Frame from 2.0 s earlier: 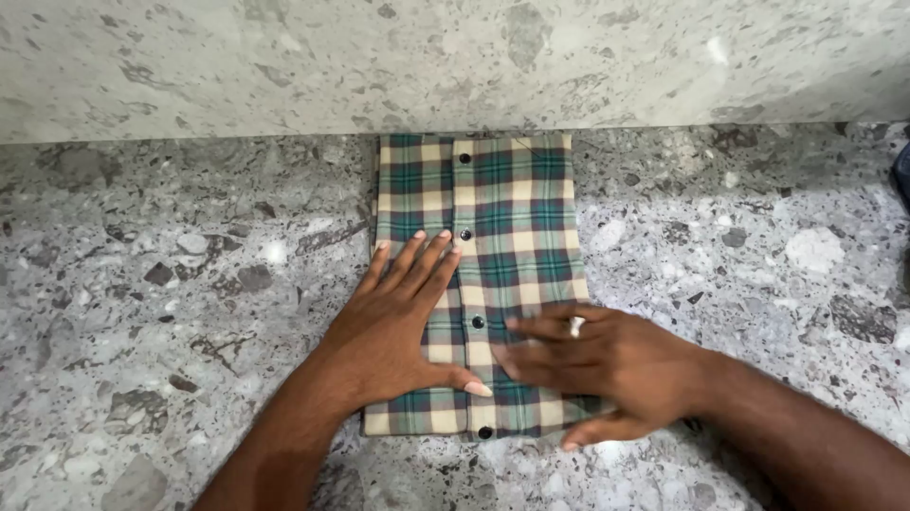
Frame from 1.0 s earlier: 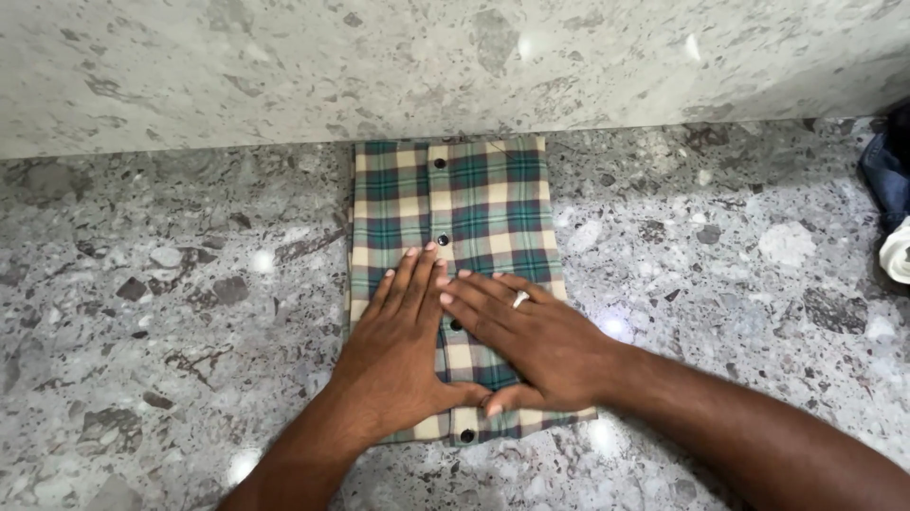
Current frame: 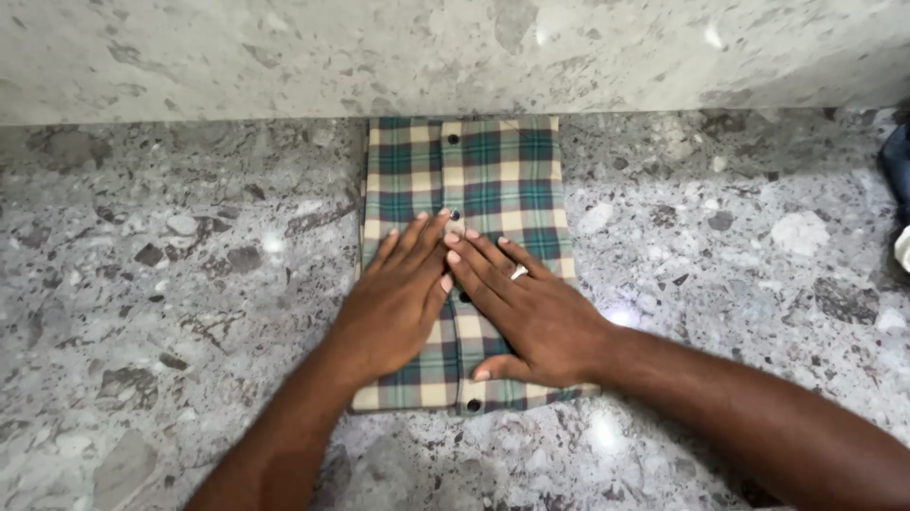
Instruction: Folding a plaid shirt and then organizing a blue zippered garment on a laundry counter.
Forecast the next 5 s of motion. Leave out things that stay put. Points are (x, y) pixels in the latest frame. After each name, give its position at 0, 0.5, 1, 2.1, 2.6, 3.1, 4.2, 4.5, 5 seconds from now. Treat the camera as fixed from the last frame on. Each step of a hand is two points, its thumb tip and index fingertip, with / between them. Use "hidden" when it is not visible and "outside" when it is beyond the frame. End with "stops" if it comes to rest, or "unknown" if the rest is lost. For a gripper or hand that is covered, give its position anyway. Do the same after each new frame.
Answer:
green and cream plaid shirt: (468, 258) (468, 258) (468, 258) (477, 257) (480, 294) (518, 303) (509, 300) stops
left hand: (446, 279)/(448, 236) (439, 271)/(434, 216) (403, 251)/(368, 198) (503, 316)/(452, 228) (462, 315)/(447, 236) (384, 224)/(391, 190) (379, 205)/(370, 205) stops
right hand: (472, 378)/(458, 255) (531, 453)/(459, 364) (540, 345)/(492, 273) (435, 200)/(421, 129) (515, 240)/(558, 162) (589, 183)/(582, 161) (581, 197)/(582, 183) (578, 200)/(582, 186) (589, 183)/(591, 176)

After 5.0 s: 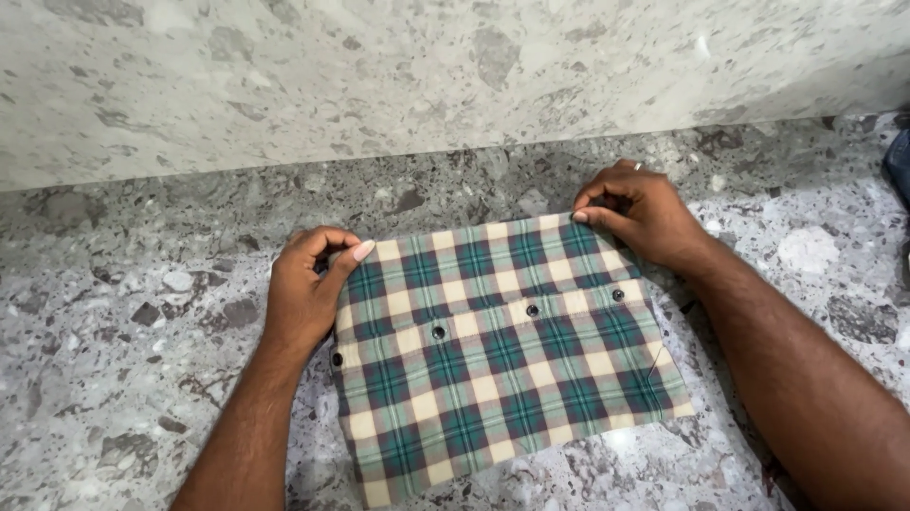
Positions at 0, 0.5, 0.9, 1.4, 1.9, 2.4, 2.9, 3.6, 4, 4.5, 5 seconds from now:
left hand: (364, 250)/(357, 247) (365, 251)/(352, 258) (358, 256)/(351, 253) (359, 250)/(346, 250) (350, 250)/(344, 253) (357, 251)/(346, 251) (356, 252)/(348, 257) (346, 252)/(334, 254) (334, 247)/(327, 244) (330, 244)/(325, 240) (343, 248)/(340, 241)
right hand: (577, 220)/(579, 212) (577, 232)/(578, 217) (585, 228)/(587, 220) (579, 221)/(590, 215) (584, 218)/(589, 214) (582, 211)/(590, 212) (583, 215)/(593, 219) (593, 210)/(612, 213) (599, 193)/(612, 201) (591, 201)/(600, 193) (588, 206)/(594, 201)

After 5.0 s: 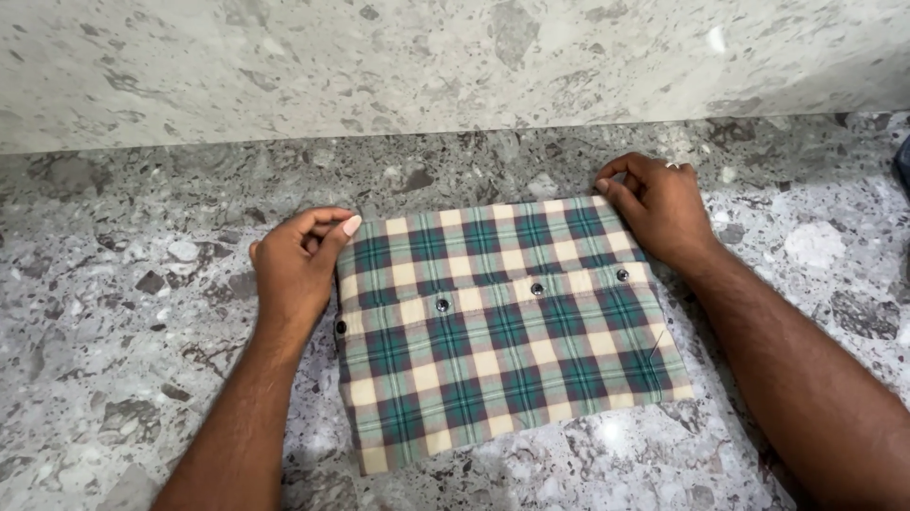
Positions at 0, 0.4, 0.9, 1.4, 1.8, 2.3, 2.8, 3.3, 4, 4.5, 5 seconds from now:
green and cream plaid shirt: (505, 317) (501, 321) (501, 321) (501, 321) (501, 321) (501, 321) (501, 321) (501, 321) (494, 287) stops
left hand: (353, 225)/(349, 219) (459, 308)/(461, 269) (492, 349)/(443, 248) (478, 338)/(404, 237) (461, 341)/(403, 238) (523, 438)/(520, 330) (489, 470)/(514, 352) (484, 414)/(500, 353) (471, 360)/(474, 264) (443, 332)/(408, 230) (404, 278)/(360, 204)
right hand: (599, 192)/(606, 187) (524, 246)/(509, 231) (487, 336)/(498, 243) (536, 316)/(564, 221) (563, 305)/(585, 221) (527, 413)/(525, 379) (606, 457)/(549, 347) (664, 325)/(633, 308) (553, 394)/(512, 292) (572, 346)/(556, 251) (604, 275)/(579, 218)

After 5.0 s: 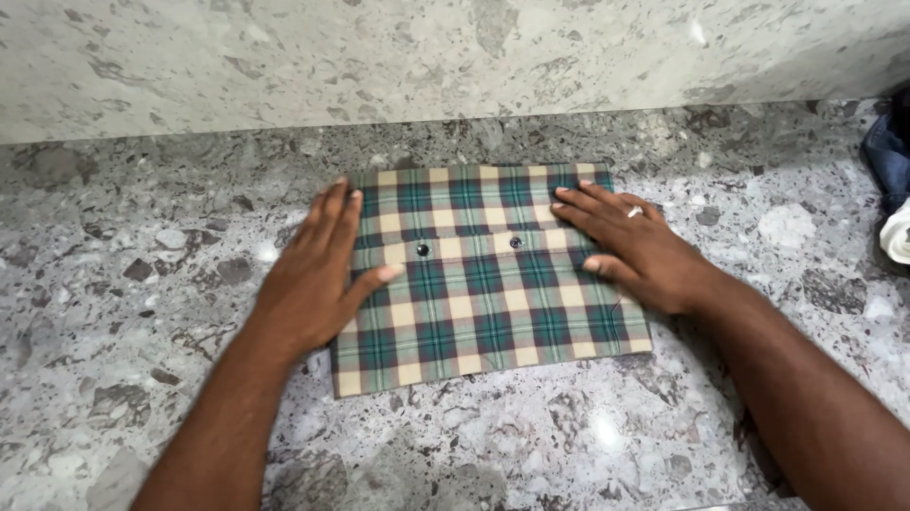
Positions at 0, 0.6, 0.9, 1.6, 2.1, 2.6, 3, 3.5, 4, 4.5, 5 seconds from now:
green and cream plaid shirt: (486, 265) (485, 270) (486, 273) (498, 277) (495, 255) (473, 288) (460, 313) (482, 335) (485, 336) (481, 330) (478, 318)
left hand: (392, 264)/(348, 192) (327, 308)/(362, 228) (346, 296)/(367, 214) (345, 265)/(356, 241) (338, 247)/(351, 240) (361, 271)/(328, 220) (318, 274)/(301, 235) (315, 242)/(300, 228) (351, 279)/(347, 290) (361, 290)/(356, 285) (347, 264)/(342, 262)
right hand: (586, 259)/(562, 205) (632, 283)/(585, 229) (626, 280)/(573, 226) (621, 256)/(619, 225) (626, 216)/(638, 162) (612, 295)/(625, 211) (564, 299)/(560, 227) (576, 275)/(577, 260) (512, 222)/(499, 192) (502, 219)/(503, 209) (521, 200)/(519, 188)

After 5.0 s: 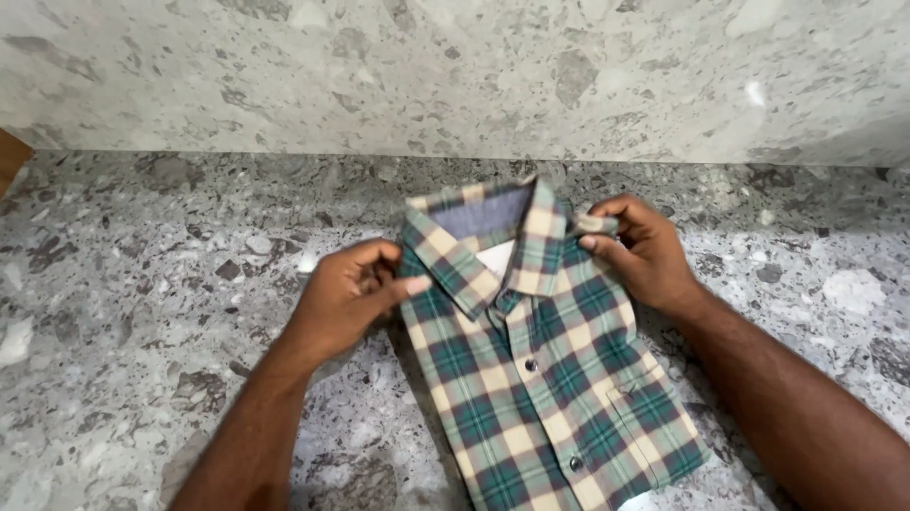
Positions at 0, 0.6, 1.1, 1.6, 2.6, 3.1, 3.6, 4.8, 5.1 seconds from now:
left hand: (419, 286)/(412, 284) (414, 262)/(402, 253) (414, 267)/(402, 257) (407, 250)/(400, 256) (398, 261)/(405, 244) (416, 272)/(415, 240) (421, 277)/(423, 251) (394, 246)/(391, 250) (406, 253)/(402, 257)
right hand: (587, 243)/(587, 230) (566, 225)/(567, 217) (561, 226)/(563, 199) (568, 212)/(568, 208) (571, 219)/(575, 207) (571, 221)/(575, 211) (571, 223)/(574, 211) (576, 216)/(577, 209) (574, 216)/(577, 207)

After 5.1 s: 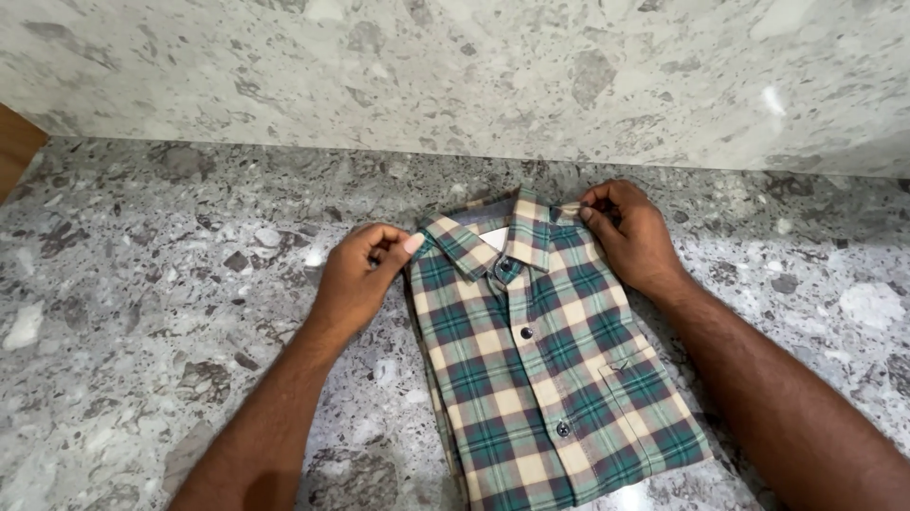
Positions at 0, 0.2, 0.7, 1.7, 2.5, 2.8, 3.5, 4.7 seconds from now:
left hand: (415, 247)/(411, 251) (412, 245)/(413, 244) (422, 256)/(412, 260) (422, 259)/(397, 267) (418, 256)/(404, 263) (418, 260)/(406, 252) (425, 255)/(417, 251) (422, 243)/(419, 248)
right hand: (584, 215)/(587, 206) (580, 216)/(583, 206) (583, 217)/(584, 209) (584, 214)/(584, 205) (575, 219)/(567, 204) (574, 219)/(577, 208) (605, 230)/(589, 221) (593, 212)/(588, 217)

